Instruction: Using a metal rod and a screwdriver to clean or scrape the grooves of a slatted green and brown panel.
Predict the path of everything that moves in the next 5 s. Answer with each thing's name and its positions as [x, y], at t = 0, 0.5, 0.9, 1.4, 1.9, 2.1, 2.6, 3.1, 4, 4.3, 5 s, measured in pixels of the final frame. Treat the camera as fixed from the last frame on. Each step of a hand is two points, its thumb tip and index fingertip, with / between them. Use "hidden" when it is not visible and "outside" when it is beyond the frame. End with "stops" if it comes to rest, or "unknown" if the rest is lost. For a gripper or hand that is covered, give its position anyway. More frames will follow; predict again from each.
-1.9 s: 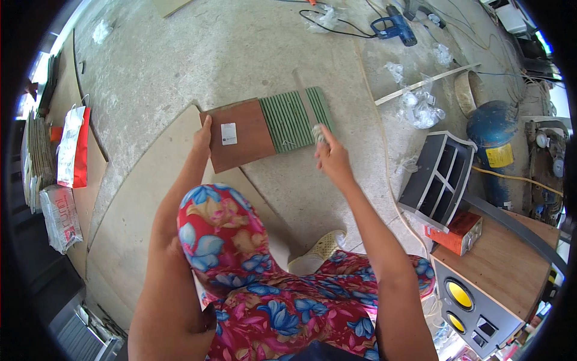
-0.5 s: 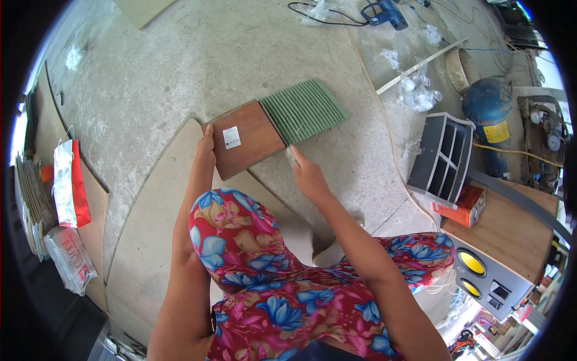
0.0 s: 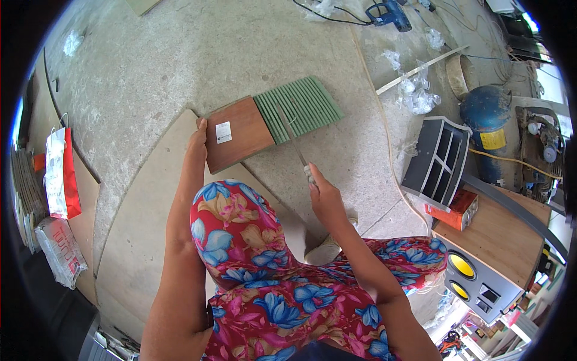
brown and green grooved panel: [268, 122] [267, 123] [265, 124] [265, 127] [265, 130] [265, 130] [264, 132] [261, 127] stops
long metal file with pale handle: [297, 148] [270, 129] [267, 139] [267, 144] [278, 168] [278, 164] [267, 145] [263, 140] [278, 160] [269, 163] [270, 152]
left hand: [206, 115]/[211, 124] [202, 123]/[207, 130] [202, 124]/[204, 133] stops
right hand: [312, 186]/[313, 164] [282, 158]/[283, 140] [280, 169]/[281, 149] [280, 175]/[280, 155] [289, 203]/[288, 183] [295, 209]/[295, 183] [281, 175]/[281, 152] [275, 170]/[275, 148] [292, 199]/[292, 176] [283, 200]/[283, 177] [280, 185]/[281, 162]

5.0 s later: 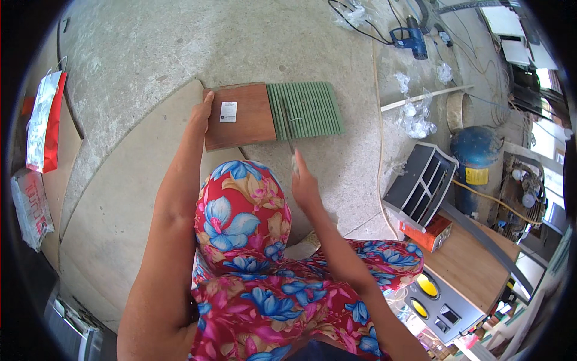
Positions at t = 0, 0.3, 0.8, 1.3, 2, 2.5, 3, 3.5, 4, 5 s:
long metal file with pale handle: [291, 137] [295, 157] [293, 146] [289, 140] [289, 122] [293, 136] [292, 143] [294, 137] [296, 122] [300, 145]
right hand: [294, 173]/[301, 150] [300, 195]/[306, 174] [300, 188]/[306, 164] [293, 177]/[298, 156] [293, 155]/[297, 132] [294, 173]/[299, 153] [297, 184]/[300, 164] [297, 174]/[303, 153] [299, 156]/[304, 135] [303, 187]/[309, 164]

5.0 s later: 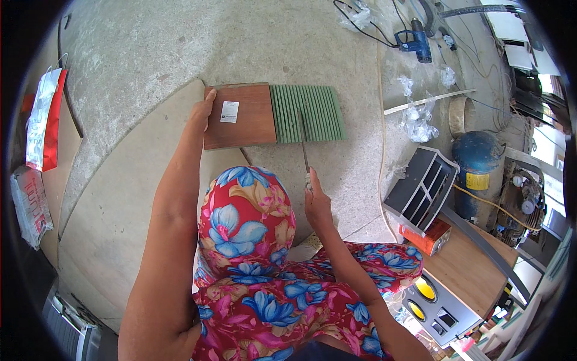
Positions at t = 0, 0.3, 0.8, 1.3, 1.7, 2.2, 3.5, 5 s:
brown and green grooved panel: [274, 114] [276, 114] [277, 115] [278, 113] [282, 113] [285, 119] [288, 104] [280, 107]
long metal file with pale handle: [305, 150] [303, 149] [302, 131] [303, 146] [311, 143] [314, 150] [313, 141] [314, 148]
left hand: [214, 90]/[210, 103] [218, 89]/[213, 103] [220, 88]/[214, 103] [218, 86]/[212, 101] [219, 84]/[219, 95] [221, 132]/[224, 133] [235, 114]/[244, 117] [230, 115]/[237, 118]
right hand: [307, 191]/[313, 169] [306, 191]/[313, 168] [304, 168]/[311, 147] [305, 181]/[312, 159] [311, 183]/[317, 161] [315, 192]/[320, 171] [313, 189]/[324, 163] [317, 198]/[324, 172]

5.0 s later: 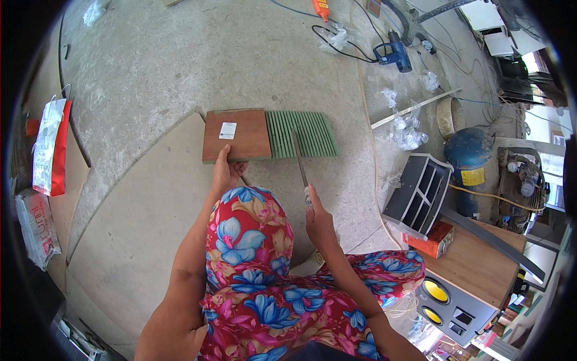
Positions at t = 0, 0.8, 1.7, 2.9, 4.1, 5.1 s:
long metal file with pale handle: [301, 167] [295, 166] [295, 159] [298, 147] [307, 178] [303, 153]
left hand: [227, 145]/[234, 148] [225, 147]/[232, 149] [239, 147]/[240, 151] [239, 153]/[241, 157] stops
right hand: [308, 210]/[312, 187] [303, 208]/[307, 184] [297, 196]/[302, 173] [305, 179]/[308, 158] [319, 219]/[321, 196] [310, 184]/[313, 162]

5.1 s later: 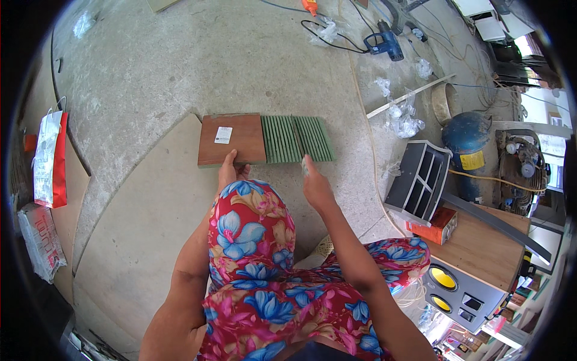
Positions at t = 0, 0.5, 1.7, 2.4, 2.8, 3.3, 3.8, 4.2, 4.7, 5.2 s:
long metal file with pale handle: [299, 146] [302, 147] [303, 165] [305, 160] [316, 168] [309, 160] [307, 162] [309, 160] [308, 160] [304, 150]
left hand: [233, 150]/[236, 153] [234, 149]/[238, 154] [228, 153]/[232, 159] [232, 155]/[237, 161] [231, 154]/[235, 159] [230, 152]/[234, 157] [230, 152]/[233, 156] [231, 153]/[234, 157] [232, 152]/[237, 158] [254, 147]/[258, 152]
right hand: [308, 177]/[309, 155] [309, 179]/[312, 157] [312, 202]/[315, 179] [309, 196]/[313, 174] [322, 207]/[327, 183] [316, 196]/[319, 173] [313, 198]/[317, 174] [315, 195]/[318, 173] [314, 196]/[317, 174] [306, 181]/[311, 160]

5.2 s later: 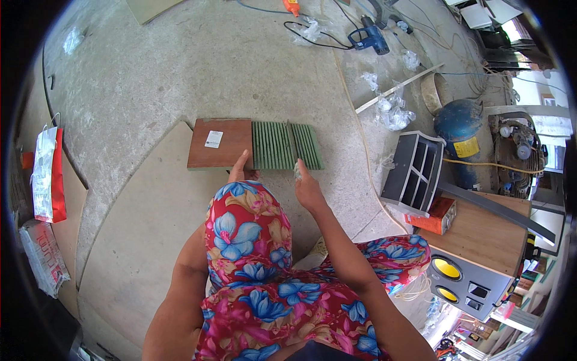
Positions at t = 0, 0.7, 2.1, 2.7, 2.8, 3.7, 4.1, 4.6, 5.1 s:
brown and green grooved panel: [255, 144] [241, 80] [231, 142] [228, 147] [226, 146] [229, 147] stops
long metal file with pale handle: [294, 150] [313, 118] [277, 148] [275, 165] [278, 152] [277, 157] [273, 149] [271, 142] [282, 152]
left hand: [245, 151]/[250, 155] [226, 104]/[240, 101] [222, 157]/[228, 155] [221, 162]/[228, 160] [219, 162]/[226, 160] [224, 162]/[230, 160] stops
right hand: [298, 180]/[302, 159] [315, 173]/[328, 139] [286, 183]/[289, 159] [291, 202]/[290, 178] [294, 196]/[293, 171] [292, 192]/[291, 169] [284, 179]/[285, 157] [283, 173]/[283, 151] [295, 186]/[296, 162]

